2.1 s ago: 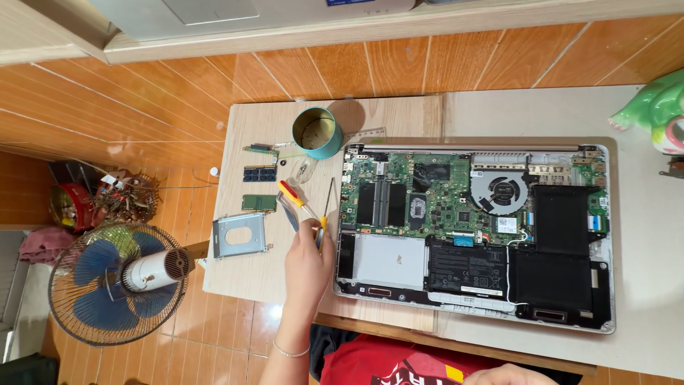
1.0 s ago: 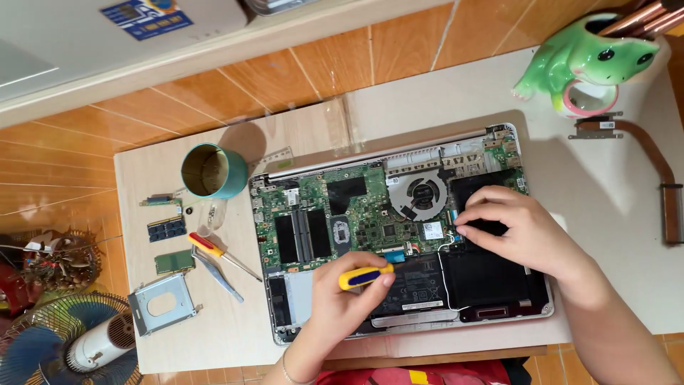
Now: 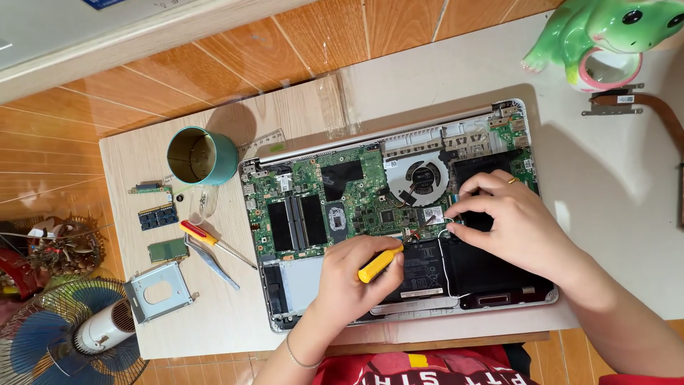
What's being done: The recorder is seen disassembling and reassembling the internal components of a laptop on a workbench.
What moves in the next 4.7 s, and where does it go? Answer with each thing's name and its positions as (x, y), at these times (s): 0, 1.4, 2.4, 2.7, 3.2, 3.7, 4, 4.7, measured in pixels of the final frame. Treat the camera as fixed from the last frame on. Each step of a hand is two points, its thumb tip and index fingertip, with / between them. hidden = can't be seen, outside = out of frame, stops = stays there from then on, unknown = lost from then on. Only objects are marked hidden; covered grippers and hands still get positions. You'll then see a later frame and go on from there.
right hand: (453, 230)/(453, 216) (459, 229)/(457, 219) (454, 224)/(462, 220) (457, 222)/(487, 212) (453, 227)/(451, 218) stops

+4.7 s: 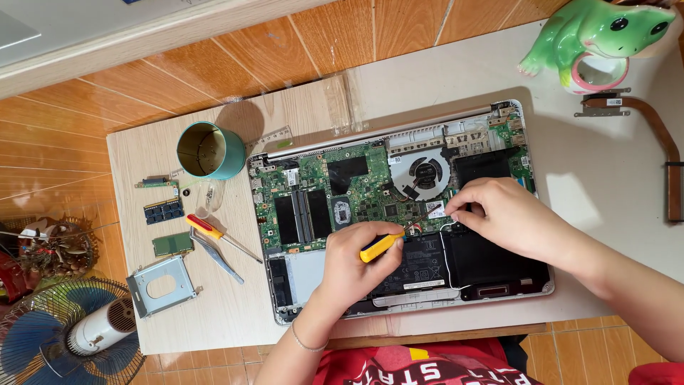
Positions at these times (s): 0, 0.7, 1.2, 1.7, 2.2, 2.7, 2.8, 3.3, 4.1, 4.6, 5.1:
right hand: (452, 215)/(448, 209) (468, 235)/(454, 216) (470, 242)/(453, 215) (477, 226)/(447, 216) (470, 224)/(456, 215) (462, 231)/(452, 217) (463, 230)/(451, 218) (466, 221)/(456, 214) (454, 222)/(457, 213) (465, 224)/(454, 213) (455, 214)/(463, 211)

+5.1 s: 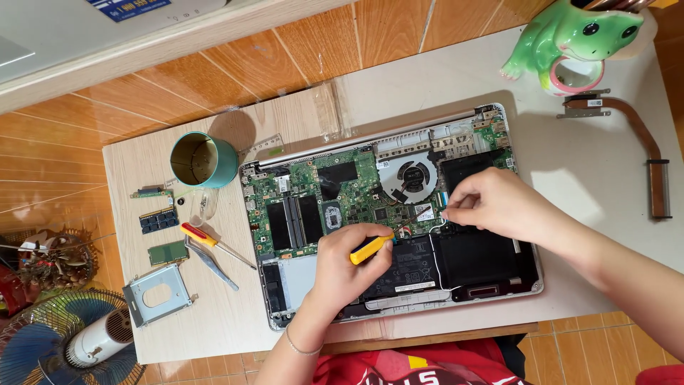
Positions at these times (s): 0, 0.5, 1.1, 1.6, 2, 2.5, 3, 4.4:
yellow-handled screwdriver: (375, 246) (377, 246) (379, 246) (378, 245) (377, 245) (377, 242) (377, 242) (421, 216)
left hand: (389, 244)/(387, 233) (389, 245)/(388, 234) (391, 244)/(389, 233) (391, 244)/(389, 233) (390, 242)/(388, 233) (390, 241)/(388, 230) (389, 240)/(387, 229) (426, 224)/(428, 212)

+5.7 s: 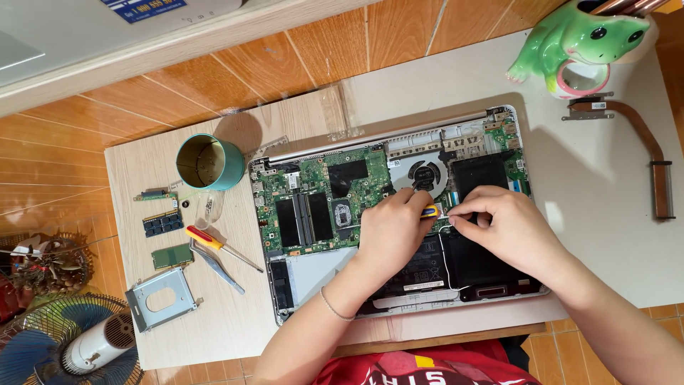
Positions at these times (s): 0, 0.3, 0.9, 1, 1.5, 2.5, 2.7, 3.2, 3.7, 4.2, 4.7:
right hand: (454, 222)/(452, 213) (450, 220)/(455, 213) (450, 219)/(454, 212) (450, 218)/(454, 213) (451, 216)/(455, 213) (447, 218)/(453, 210) (455, 206)/(456, 200) (466, 224)/(461, 216) (459, 225)/(455, 214) (451, 222)/(457, 217) (455, 218)/(458, 215)

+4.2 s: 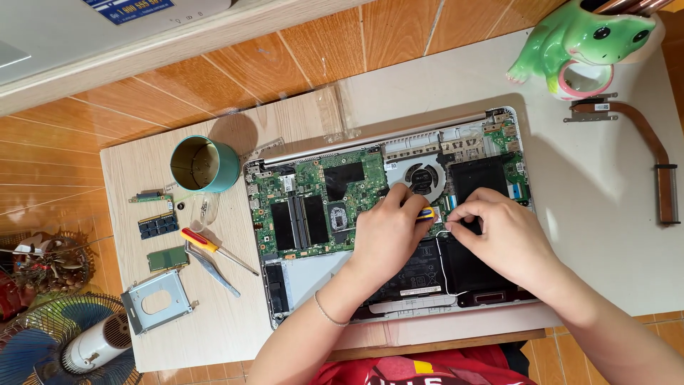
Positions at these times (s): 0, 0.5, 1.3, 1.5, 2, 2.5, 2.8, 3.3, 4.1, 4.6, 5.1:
right hand: (448, 227)/(454, 222) (451, 224)/(455, 220) (454, 230)/(456, 223) (451, 223)/(455, 218) (447, 220)/(456, 215) (449, 220)/(456, 215) (450, 219)/(456, 216) (448, 218)/(454, 213) (460, 241)/(447, 223) (466, 245)/(464, 235) (475, 209)/(458, 201)

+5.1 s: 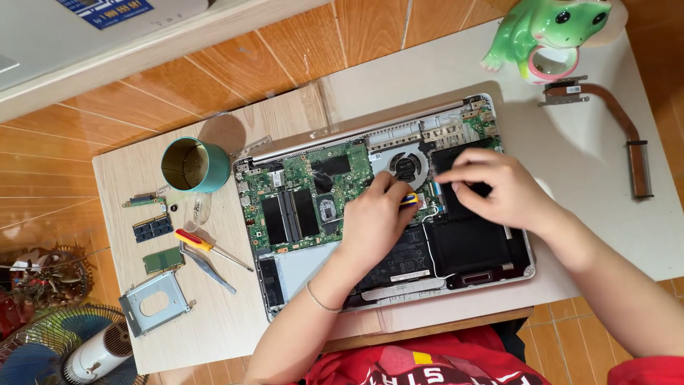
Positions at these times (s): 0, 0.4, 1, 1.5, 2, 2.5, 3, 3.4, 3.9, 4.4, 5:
right hand: (457, 191)/(439, 183) (446, 204)/(441, 195) (441, 201)/(441, 194) (442, 206)/(445, 196) (439, 206)/(436, 198) (433, 202)/(438, 195) (431, 197)/(440, 194) stops

